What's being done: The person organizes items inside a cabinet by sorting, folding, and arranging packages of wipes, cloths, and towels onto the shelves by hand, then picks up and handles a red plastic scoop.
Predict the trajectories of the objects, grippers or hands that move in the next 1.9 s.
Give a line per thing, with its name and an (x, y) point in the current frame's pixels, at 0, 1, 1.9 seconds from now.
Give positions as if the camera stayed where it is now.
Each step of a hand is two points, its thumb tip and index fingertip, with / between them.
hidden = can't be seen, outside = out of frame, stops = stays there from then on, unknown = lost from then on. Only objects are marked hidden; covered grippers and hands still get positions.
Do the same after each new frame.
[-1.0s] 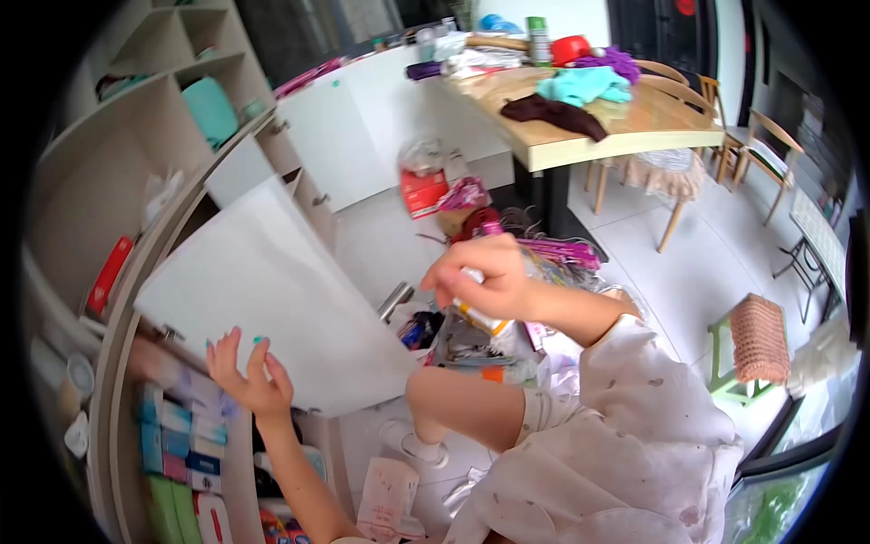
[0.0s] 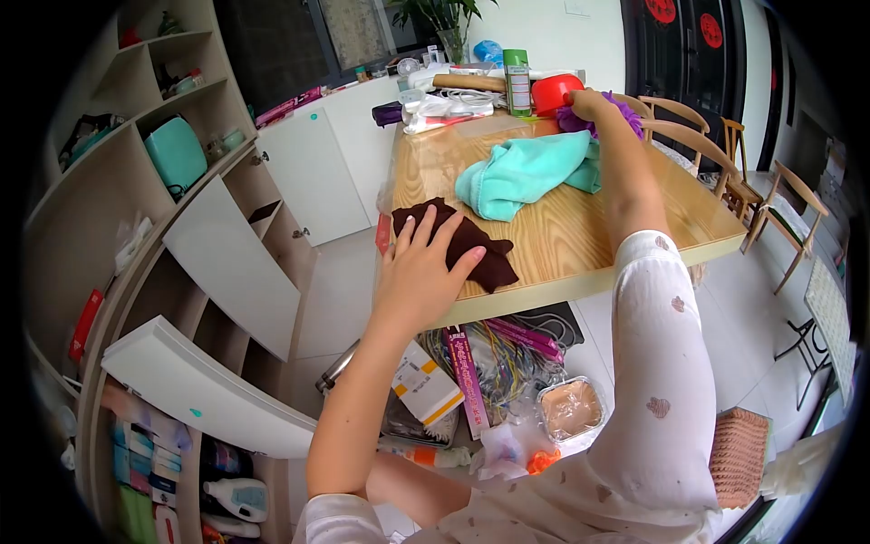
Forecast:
red plastic scoop: (557, 94) (371, 38) (212, 519)
left hand: (474, 258)/(452, 219) (399, 262)/(320, 215) (263, 528)/(261, 526)
right hand: (563, 103)/(564, 99) (484, 127)/(459, 102) (274, 524)/(273, 520)

